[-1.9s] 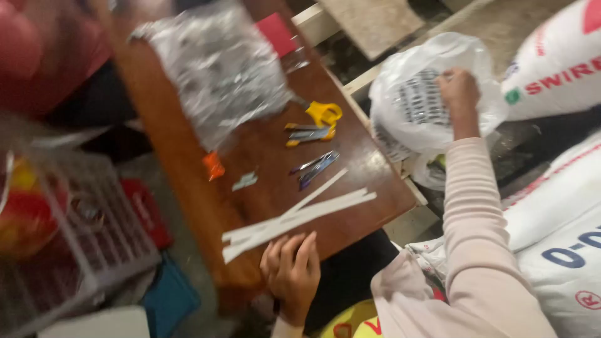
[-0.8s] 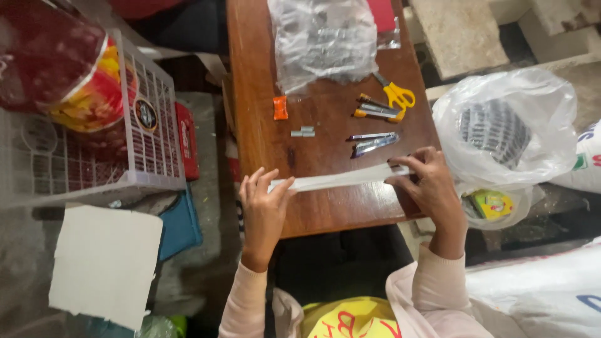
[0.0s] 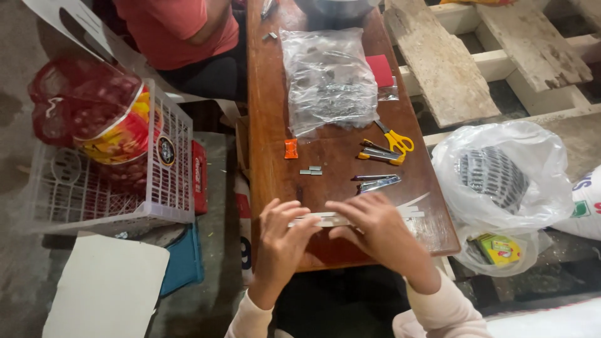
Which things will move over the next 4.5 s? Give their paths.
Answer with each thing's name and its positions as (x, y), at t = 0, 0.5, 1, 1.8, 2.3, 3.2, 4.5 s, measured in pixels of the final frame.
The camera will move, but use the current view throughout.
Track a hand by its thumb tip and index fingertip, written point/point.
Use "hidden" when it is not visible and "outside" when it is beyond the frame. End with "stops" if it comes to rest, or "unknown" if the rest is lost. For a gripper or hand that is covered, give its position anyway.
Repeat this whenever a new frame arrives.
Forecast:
single white paper strip: (362, 215) (390, 218) (408, 205) (367, 131) (388, 126) (380, 129) (330, 95)
small clear packet with dark contents: hidden hidden hidden (347, 141) (371, 149) (366, 145) (354, 137)
left hand: (319, 227)/(315, 217) (336, 172)/(324, 151) (345, 166)/(320, 142) (345, 132)/(344, 119) (345, 124)/(349, 112) (363, 144)/(363, 131) (342, 131)/(342, 127)
right hand: (328, 236)/(327, 205) (400, 231)/(398, 224) (414, 218)/(412, 214) (348, 159)/(364, 128) (361, 146)/(366, 137) (368, 141)/(370, 138) (367, 140)/(362, 139)

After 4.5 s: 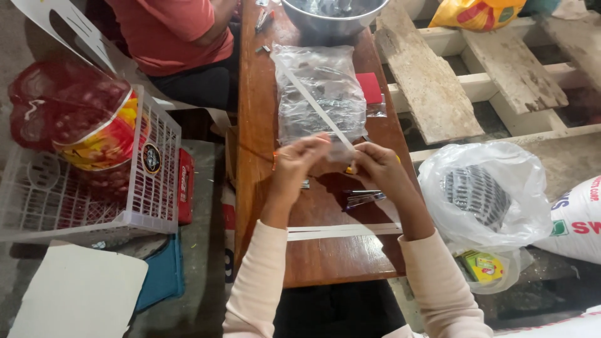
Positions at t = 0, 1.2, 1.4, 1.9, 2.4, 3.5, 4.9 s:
single white paper strip: (317, 109) (322, 124) (321, 113) (326, 111) (336, 116) (329, 109) (348, 111)
small clear packet with dark contents: (340, 152) (347, 143) (345, 149) (346, 159) (341, 166) (336, 175) (346, 185)
left hand: (328, 146)/(328, 142) (334, 151)/(334, 150) (333, 152)/(333, 149) (339, 155)/(339, 151) (338, 158)/(338, 157) (323, 156)/(311, 133) (339, 177)/(342, 151)
right hand: (353, 155)/(349, 153) (343, 158)/(341, 157) (342, 157)/(362, 135) (353, 153)/(356, 152) (343, 161)/(346, 156) (337, 168)/(337, 167) (346, 166)/(345, 168)

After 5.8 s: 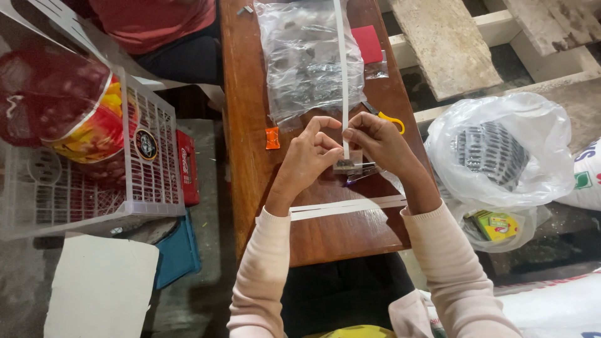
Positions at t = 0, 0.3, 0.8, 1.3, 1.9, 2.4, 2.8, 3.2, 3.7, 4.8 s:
single white paper strip: (344, 75) (343, 76) (344, 74) (335, 75) (329, 80) (328, 62) (334, 59) (333, 76) (324, 80) (323, 75)
purple stapler: (363, 172) (363, 172) (363, 172) (363, 172) (363, 172) (363, 172) (363, 172) (363, 172) (363, 172) (376, 151)
left hand: (339, 153)/(338, 124) (336, 153)/(337, 126) (336, 152)/(335, 125) (336, 155)/(336, 127) (334, 154)/(330, 127) (339, 154)/(333, 130) (338, 153)/(334, 124) (338, 160)/(334, 132) (335, 155)/(331, 130) (333, 154)/(328, 134)
right hand: (347, 134)/(345, 134) (346, 137)/(345, 135) (344, 148)/(344, 131) (346, 151)/(343, 134) (348, 153)/(340, 130) (346, 153)/(343, 129) (346, 153)/(345, 128) (348, 155)/(343, 135) (350, 161)/(343, 136) (377, 169)/(375, 149)

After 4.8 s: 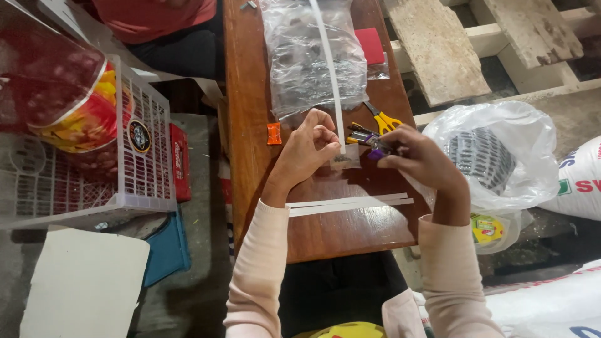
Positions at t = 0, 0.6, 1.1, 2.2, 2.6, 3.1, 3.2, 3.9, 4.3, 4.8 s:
single white paper strip: (332, 69) (359, 68) (362, 61) (371, 60) (393, 50) (394, 48) (391, 50) (326, 64) (336, 67) (317, 104)
purple stapler: (379, 147) (371, 155) (366, 154) (370, 145) (375, 140) (374, 142) (373, 142) (356, 173) stops
small clear packet with dark contents: (344, 157) (350, 157) (356, 149) (361, 140) (364, 136) (364, 138) (363, 139) (336, 151) (342, 156) (347, 186)
left hand: (338, 149)/(334, 128) (348, 152)/(346, 140) (350, 149)/(348, 141) (353, 142)/(352, 132) (365, 152)/(357, 118) (370, 151)/(365, 128) (371, 149)/(366, 129) (337, 125)/(338, 122) (348, 131)/(345, 123) (324, 113)/(324, 108)
right hand: (380, 165)/(378, 146) (362, 172)/(361, 145) (357, 168)/(361, 144) (358, 158)/(361, 140) (364, 153)/(369, 136) (366, 152)/(371, 138) (365, 151)/(372, 138) (351, 186)/(355, 163) (347, 154)/(346, 148) (340, 185)/(349, 186)

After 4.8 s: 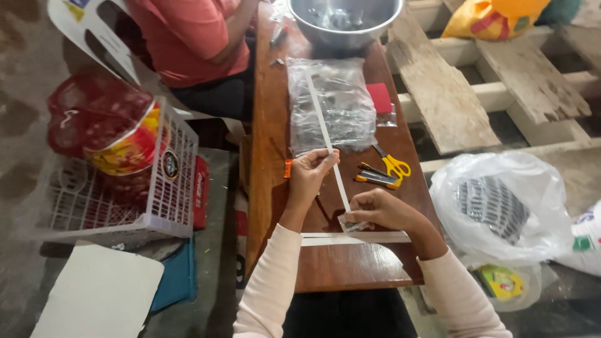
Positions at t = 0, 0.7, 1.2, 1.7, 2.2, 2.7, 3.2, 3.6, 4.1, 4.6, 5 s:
single white paper strip: (330, 147) (346, 112) (345, 115) (222, 99) (212, 111) (234, 104) (280, 105) (291, 105) (347, 117) (375, 128) (366, 104)
small clear packet with dark contents: (353, 222) (352, 192) (351, 189) (294, 159) (281, 156) (300, 161) (322, 171) (326, 173) (333, 200) (344, 210) (345, 190)
small clear packet with dark contents: hidden hidden hidden hidden hidden hidden hidden (340, 161) (354, 185) (360, 187) (358, 167)
left hand: (335, 155)/(336, 151) (353, 166)/(350, 163) (351, 166)/(349, 160) (268, 137)/(268, 133) (251, 139)/(252, 135) (274, 139)/(276, 137) (305, 144)/(303, 143) (312, 145)/(310, 145) (336, 173)/(338, 172) (354, 190)/(350, 191) (352, 175)/(348, 171)
right hand: (347, 220)/(356, 221) (364, 182)/(362, 181) (363, 181)/(364, 181) (363, 168)/(358, 165) (351, 170)/(345, 163) (355, 171)/(355, 158) (335, 174)/(339, 153) (343, 168)/(340, 155) (353, 173)/(342, 162) (356, 170)/(350, 158) (361, 155)/(355, 152)

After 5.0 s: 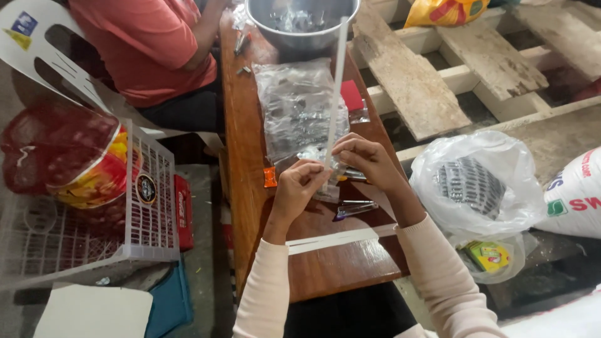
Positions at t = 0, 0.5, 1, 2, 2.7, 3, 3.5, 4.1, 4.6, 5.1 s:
single white paper strip: (335, 103) (331, 105) (339, 97) (294, 99) (348, 111) (347, 111) (324, 103) (313, 122) (315, 124) (320, 124)
small clear packet with dark contents: (336, 167) (331, 170) (333, 170) (326, 170) (344, 177) (342, 178) (337, 171) (345, 164) (327, 186) (326, 187)
left hand: (331, 176)/(327, 173) (329, 172)/(325, 169) (331, 170)/(328, 167) (318, 159)/(314, 158) (338, 175)/(335, 172) (337, 174)/(334, 171) (332, 167)/(327, 166) (324, 168)/(320, 164) stops
right hand: (337, 155)/(331, 153) (332, 165)/(326, 156) (331, 159)/(331, 157) (324, 165)/(324, 159) (337, 165)/(340, 161) (339, 162)/(338, 156) (331, 161)/(333, 162) (348, 156)/(350, 156) (327, 181)/(328, 178) (323, 183)/(325, 182)

